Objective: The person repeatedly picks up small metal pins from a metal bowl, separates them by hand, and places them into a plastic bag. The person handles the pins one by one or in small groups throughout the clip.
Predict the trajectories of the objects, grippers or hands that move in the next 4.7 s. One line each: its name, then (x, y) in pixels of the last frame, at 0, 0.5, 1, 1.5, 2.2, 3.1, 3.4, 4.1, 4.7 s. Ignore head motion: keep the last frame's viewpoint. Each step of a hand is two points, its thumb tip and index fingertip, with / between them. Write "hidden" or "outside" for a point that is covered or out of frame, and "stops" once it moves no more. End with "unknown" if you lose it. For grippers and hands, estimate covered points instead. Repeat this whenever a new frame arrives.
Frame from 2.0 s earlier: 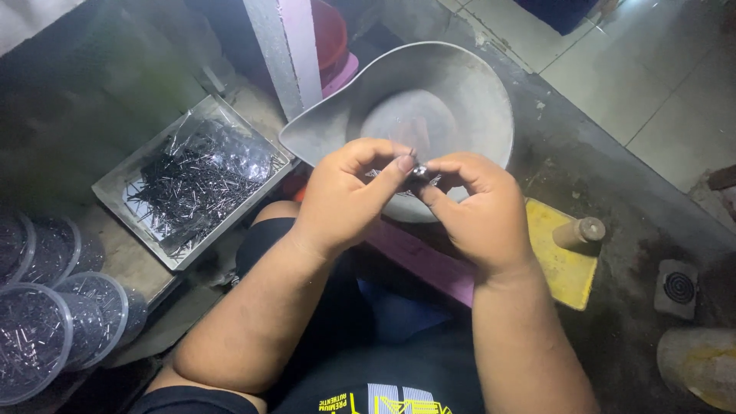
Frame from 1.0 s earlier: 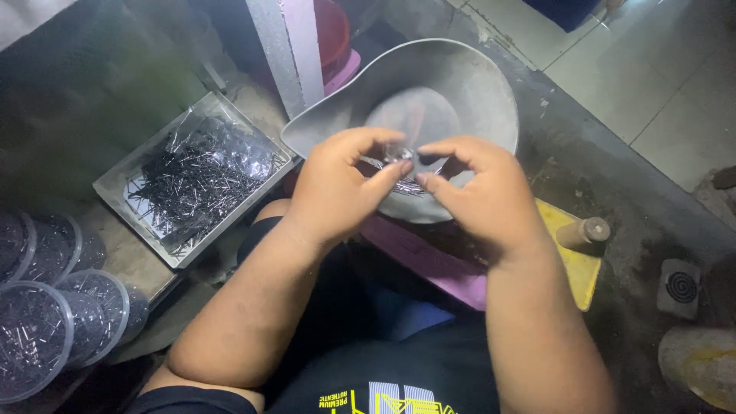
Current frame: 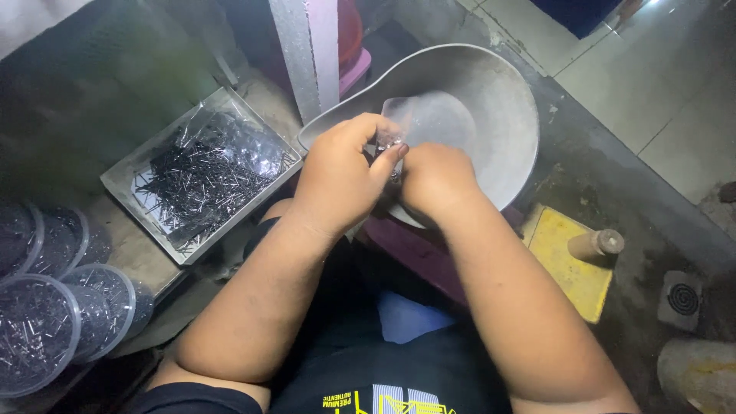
small clear plastic bag of pins: (389, 133) (403, 129) (410, 151) (410, 152) (414, 154) (419, 152) (416, 151) (411, 143) (405, 139)
pinch of metal pins: hidden (431, 169) (461, 150) (487, 140) (465, 125) (449, 135) hidden hidden hidden
left hand: (399, 148)/(399, 133) (409, 149)/(413, 120) (411, 156)/(417, 147) (420, 156)/(411, 150) (438, 157)/(415, 151) (445, 153)/(418, 156) (442, 154)/(414, 153) (429, 152)/(424, 133) (415, 152)/(416, 126)
right hand: (405, 179)/(412, 186) (437, 171)/(436, 162) (465, 155)/(467, 146) (492, 139)/(495, 127) (463, 130)/(463, 121) (462, 139)/(458, 121) (470, 130)/(466, 111) (438, 192)/(434, 186) (442, 181)/(441, 176)

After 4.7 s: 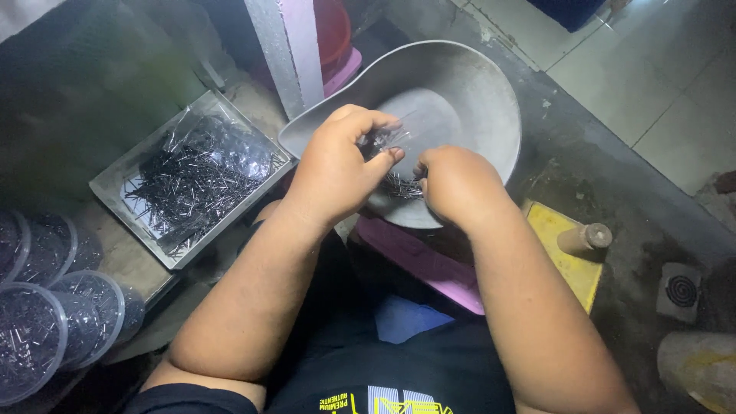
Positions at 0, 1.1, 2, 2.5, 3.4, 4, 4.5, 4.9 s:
small clear plastic bag of pins: (385, 138) (381, 149) (387, 150) (394, 156) (405, 153) (379, 144) stops
left hand: (395, 151)/(396, 125) (389, 160)/(391, 139) (387, 161)/(392, 141) (389, 164)/(393, 155) (401, 165)/(406, 149) (388, 155)/(393, 127) (384, 157)/(389, 130) (388, 159)/(391, 133)
right hand: (426, 180)/(426, 175) (446, 196)/(442, 200) (434, 175)/(437, 170) (456, 152)/(451, 146) (451, 127)/(443, 111) (418, 192)/(415, 177) (424, 188)/(422, 180) (444, 146)/(441, 137)

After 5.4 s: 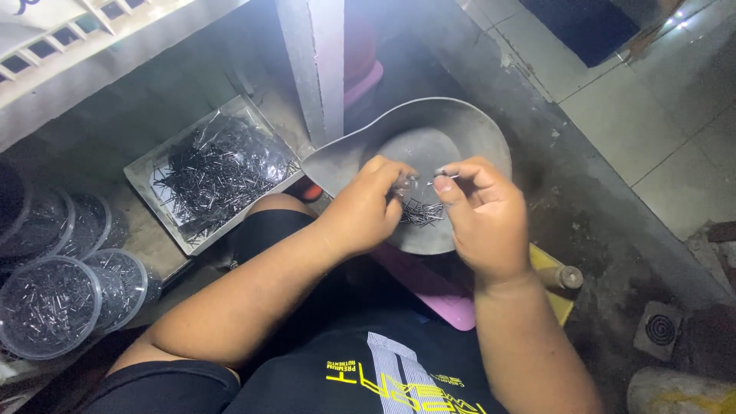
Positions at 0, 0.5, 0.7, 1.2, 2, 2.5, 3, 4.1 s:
small clear plastic bag of pins: (403, 184) (408, 186) (406, 188) (402, 189) (410, 187) (419, 187) stops
pinch of metal pins: (437, 178) (419, 179) hidden hidden hidden hidden hidden hidden
left hand: (395, 198)/(411, 176) (400, 203)/(413, 183) (401, 202)/(414, 178) (411, 207)/(408, 169) (419, 199)/(424, 182) (413, 187)/(415, 176) (413, 192)/(418, 182) (412, 180)/(420, 170)
right hand: (439, 175)/(439, 171) (425, 177)/(427, 171) (436, 175)/(437, 155) (436, 184)/(439, 179) (441, 202)/(448, 170) (417, 207)/(425, 187) (419, 211)/(427, 180) (409, 210)/(422, 171)

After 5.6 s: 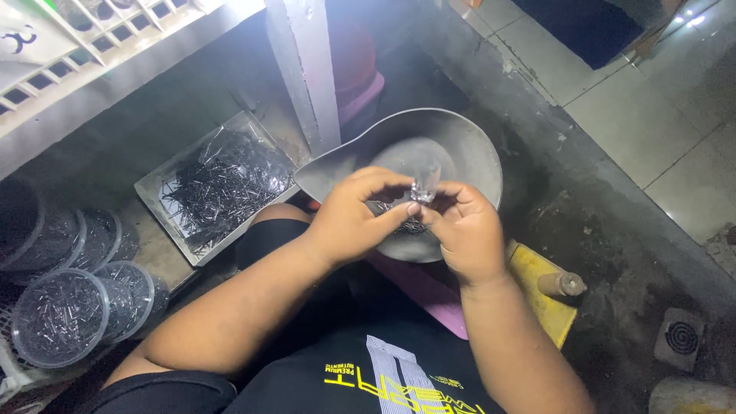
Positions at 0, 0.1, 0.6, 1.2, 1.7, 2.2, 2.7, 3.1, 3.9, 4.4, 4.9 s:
small clear plastic bag of pins: (421, 191) (419, 193) (406, 194) (383, 187) (382, 189) (386, 189) (380, 190) (379, 189) (381, 192) (385, 193) (387, 196)
left hand: (410, 206)/(414, 182) (410, 204)/(415, 186) (408, 201)/(409, 190) (395, 197)/(389, 181) (392, 196)/(395, 180) (390, 199)/(395, 176) (384, 199)/(391, 177) (381, 200)/(389, 177) (383, 202)/(389, 179) stops
right hand: (415, 209)/(426, 186) (414, 210)/(426, 187) (403, 216)/(416, 190) (419, 230)/(427, 220) (419, 220)/(421, 209) (401, 196)/(397, 187) (431, 181)/(427, 180) (436, 223)/(430, 221) (424, 209)/(425, 208) (439, 192)/(438, 186) (419, 190)/(417, 185)

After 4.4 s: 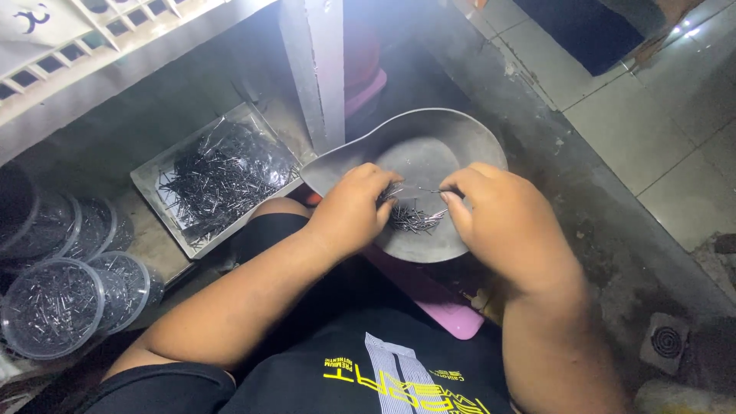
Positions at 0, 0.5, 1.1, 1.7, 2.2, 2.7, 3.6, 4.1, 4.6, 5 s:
pinch of metal pins: hidden hidden hidden hidden hidden (424, 202) (433, 179) hidden hidden hidden
left hand: (391, 201)/(395, 180) (391, 205)/(397, 183) (393, 199)/(400, 178) (399, 204)/(407, 187) (398, 207)/(406, 191) (391, 199)/(396, 186) (394, 201)/(391, 194) (395, 204)/(394, 197) (393, 203)/(390, 185) (392, 198)/(385, 180)
right hand: (448, 192)/(447, 186) (429, 190)/(427, 184) (437, 201)/(431, 189) (418, 229)/(416, 212) (418, 220)/(414, 211) (425, 203)/(421, 194) (450, 182)/(452, 174) (435, 183)/(427, 167) (444, 166)/(442, 159) (408, 225)/(403, 204)

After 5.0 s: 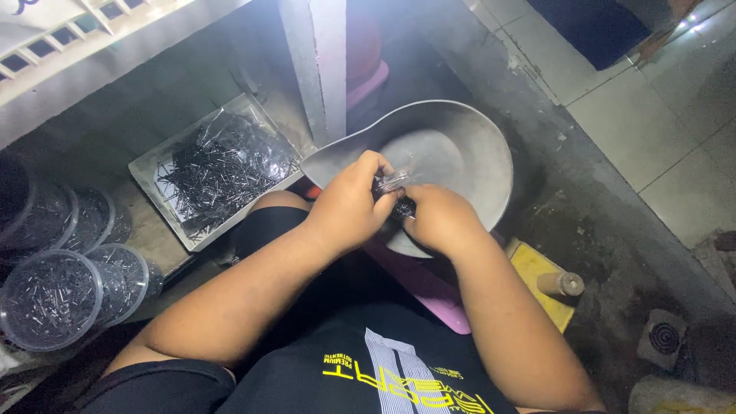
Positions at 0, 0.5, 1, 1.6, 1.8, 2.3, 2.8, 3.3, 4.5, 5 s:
small clear plastic bag of pins: (391, 182) (390, 185) (398, 186) (409, 196) (408, 195) (395, 188) (395, 186) (389, 187) (392, 191) (397, 187)
left hand: (393, 192)/(386, 173) (392, 195)/(390, 175) (400, 196)/(398, 178) (412, 209)/(414, 186) (411, 210)/(413, 186) (394, 196)/(400, 177) (392, 197)/(394, 178) (391, 199)/(394, 180) (399, 204)/(400, 185) (401, 200)/(403, 178)
right hand: (409, 220)/(404, 198) (417, 219)/(420, 215) (462, 165)/(455, 168) (458, 164)/(454, 166) (446, 175)/(449, 168) (419, 216)/(424, 206) (426, 222)/(426, 216) (433, 199)/(431, 182) (432, 182)/(418, 144) (420, 185)/(412, 176)

